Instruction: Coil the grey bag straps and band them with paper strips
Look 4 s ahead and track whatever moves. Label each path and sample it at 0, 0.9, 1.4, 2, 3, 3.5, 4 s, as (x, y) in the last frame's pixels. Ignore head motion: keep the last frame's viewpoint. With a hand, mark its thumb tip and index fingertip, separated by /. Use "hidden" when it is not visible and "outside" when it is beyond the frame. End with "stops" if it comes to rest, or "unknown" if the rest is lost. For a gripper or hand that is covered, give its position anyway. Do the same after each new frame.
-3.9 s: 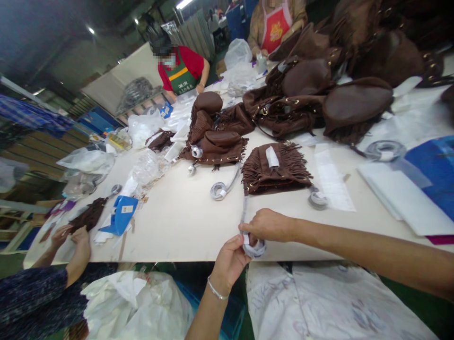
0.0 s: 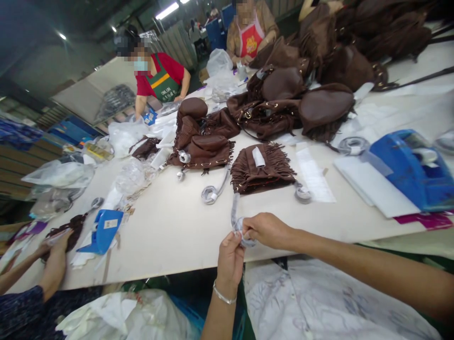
coiled grey bag strap: (245, 233) (239, 238) (237, 236) (244, 241) (252, 259) hidden hidden
left hand: (241, 232)/(247, 231) (240, 241)/(243, 239) (229, 236)/(234, 231) (236, 233)/(234, 223) (236, 232)/(238, 228) unknown
right hand: (250, 233)/(247, 234) (244, 240)/(244, 231) (232, 235)/(236, 225) (237, 238)/(237, 231) (243, 253)/(242, 251) (266, 191)/(258, 171) (279, 156)/(266, 145)

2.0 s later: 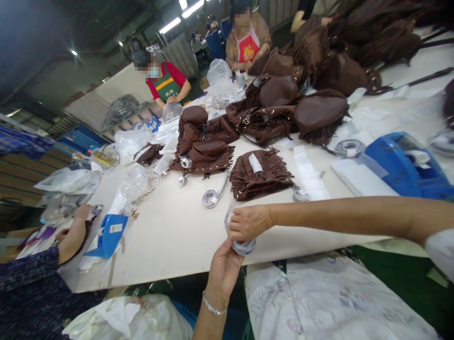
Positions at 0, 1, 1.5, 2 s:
coiled grey bag strap: (243, 243) (251, 261) hidden hidden
right hand: (235, 240)/(236, 233) (242, 255)/(241, 253) (265, 194)/(256, 174) (276, 159)/(262, 150)

